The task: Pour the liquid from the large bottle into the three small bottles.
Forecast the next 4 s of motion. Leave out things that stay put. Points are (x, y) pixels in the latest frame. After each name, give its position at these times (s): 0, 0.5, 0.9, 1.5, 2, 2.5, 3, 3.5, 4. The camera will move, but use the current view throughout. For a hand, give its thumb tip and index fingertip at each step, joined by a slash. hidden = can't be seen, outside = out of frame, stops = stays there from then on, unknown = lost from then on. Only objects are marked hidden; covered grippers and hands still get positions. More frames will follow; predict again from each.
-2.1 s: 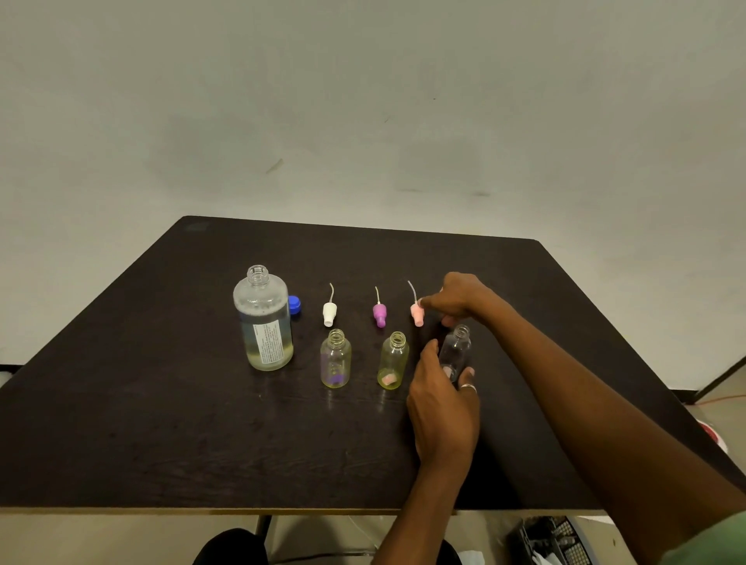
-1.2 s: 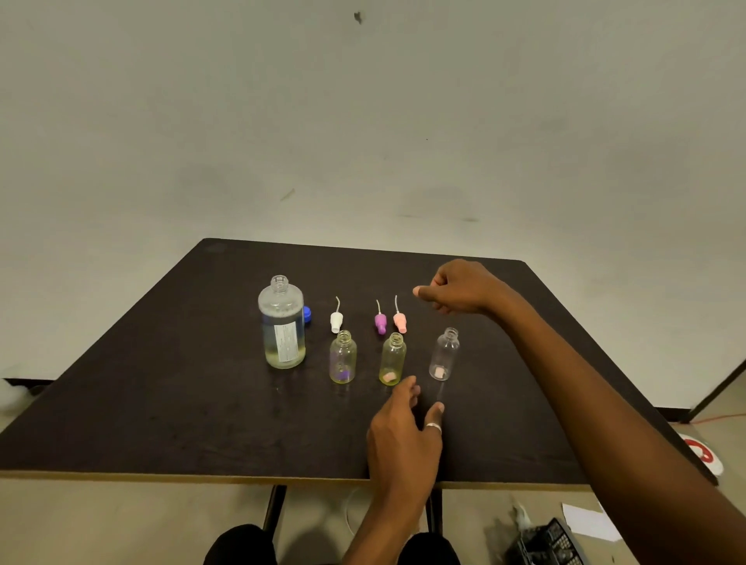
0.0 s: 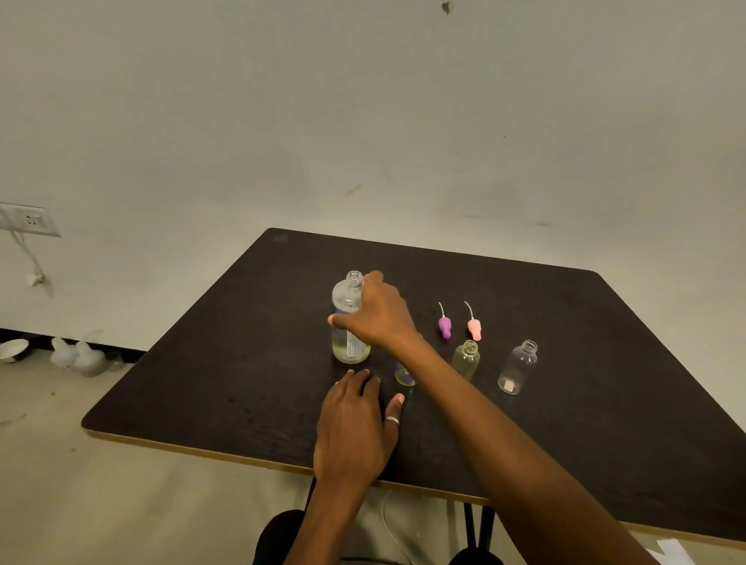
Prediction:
large clear bottle with label: (350, 320) (388, 266) (470, 259) (495, 318) (509, 354) (523, 373) (520, 377) (517, 368) (509, 365)
small bottle with purple mark: (404, 373) (404, 373) (404, 373) (410, 346) (428, 346) (447, 367) (458, 381) (452, 374) (439, 372)
left hand: (397, 394)/(375, 375) (396, 393)/(376, 375) (419, 381)/(385, 338) (424, 361)/(406, 329) (447, 374)/(422, 318) (467, 400)/(446, 339) (480, 416)/(456, 349) (473, 408)/(450, 342) (457, 407)/(434, 340)
right hand: (331, 316)/(363, 287) (369, 254)/(406, 227) (452, 250)/(483, 221) (477, 312)/(519, 266) (483, 364)/(515, 297) (495, 408)/(528, 335) (491, 409)/(527, 330) (487, 399)/(522, 320) (478, 398)/(508, 314)

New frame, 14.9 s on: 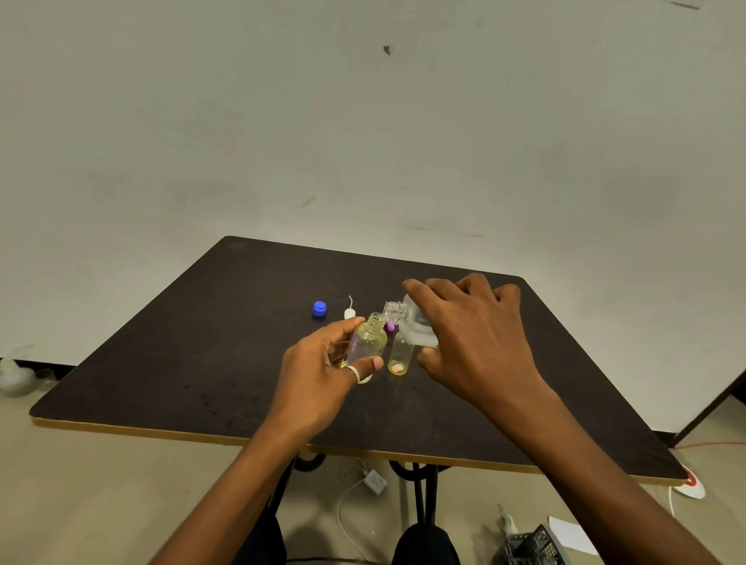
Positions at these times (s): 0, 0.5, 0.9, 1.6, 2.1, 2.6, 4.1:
large clear bottle with label: (429, 323) (426, 324) (437, 335) (473, 336) (474, 339) (480, 345) (455, 362)
small bottle with purple mark: (366, 344) (366, 343) (360, 337) (351, 346) stops
small yellow-tinted bottle: (401, 354) (401, 354) (401, 354) (401, 354) (401, 354) (403, 347) (397, 370)
left hand: (378, 363)/(364, 315) (378, 361)/(363, 315) (370, 353)/(358, 314) (359, 358)/(345, 332) (368, 354)/(329, 315) (419, 356)/(395, 332) (411, 391)/(401, 342)
right hand: (422, 349)/(413, 282) (407, 346)/(408, 277) (410, 343)/(426, 282) (454, 334)/(483, 289) (456, 336)/(484, 293) (461, 344)/(489, 298) (431, 392)/(451, 322)

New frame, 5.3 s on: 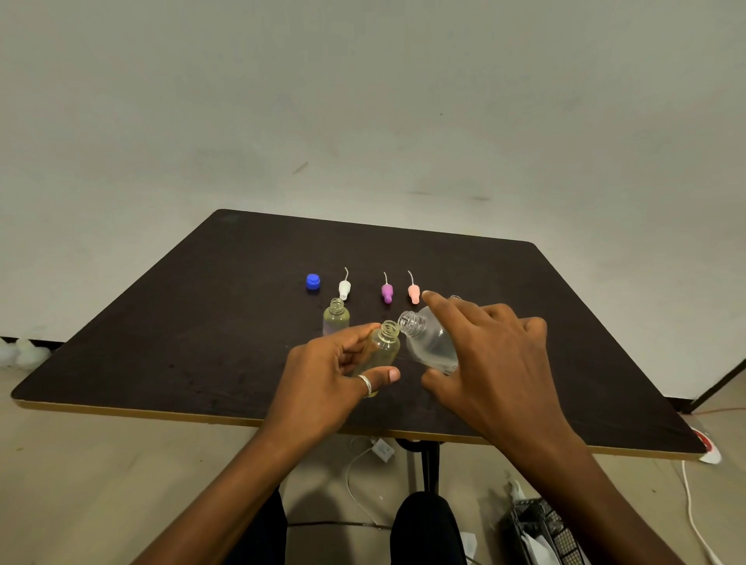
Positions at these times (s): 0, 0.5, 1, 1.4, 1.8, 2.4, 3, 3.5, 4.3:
right hand: (422, 377)/(438, 300) (427, 373)/(438, 298) (433, 375)/(439, 298) (440, 373)/(440, 297) (442, 374)/(439, 297) stops

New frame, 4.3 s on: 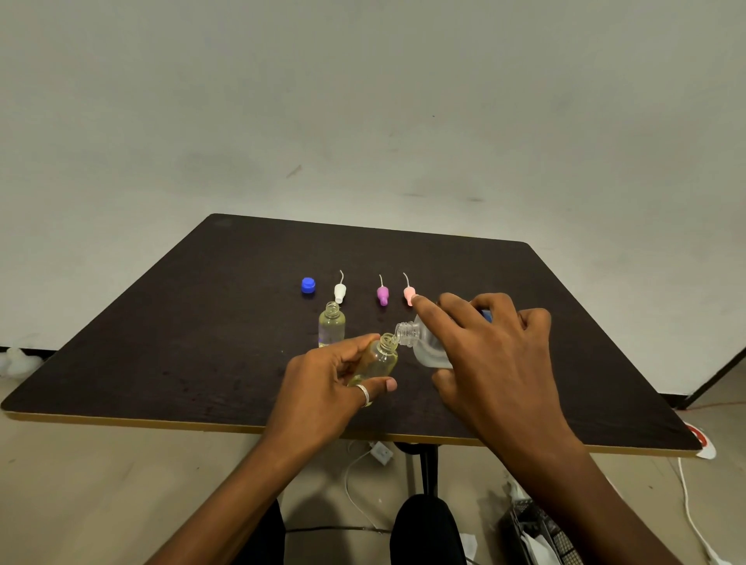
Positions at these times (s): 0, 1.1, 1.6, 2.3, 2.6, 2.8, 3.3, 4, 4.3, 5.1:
left hand: (394, 384)/(382, 331) (395, 383)/(382, 331) (395, 385)/(385, 334) (394, 385)/(384, 334) (394, 386)/(385, 337) (393, 387)/(384, 337) (391, 388)/(383, 340) stops
right hand: (442, 381)/(432, 300) (442, 381)/(431, 301) (441, 382)/(431, 301) (443, 376)/(432, 300) (442, 376)/(428, 302) (442, 378)/(427, 304) (438, 378)/(425, 307) stops

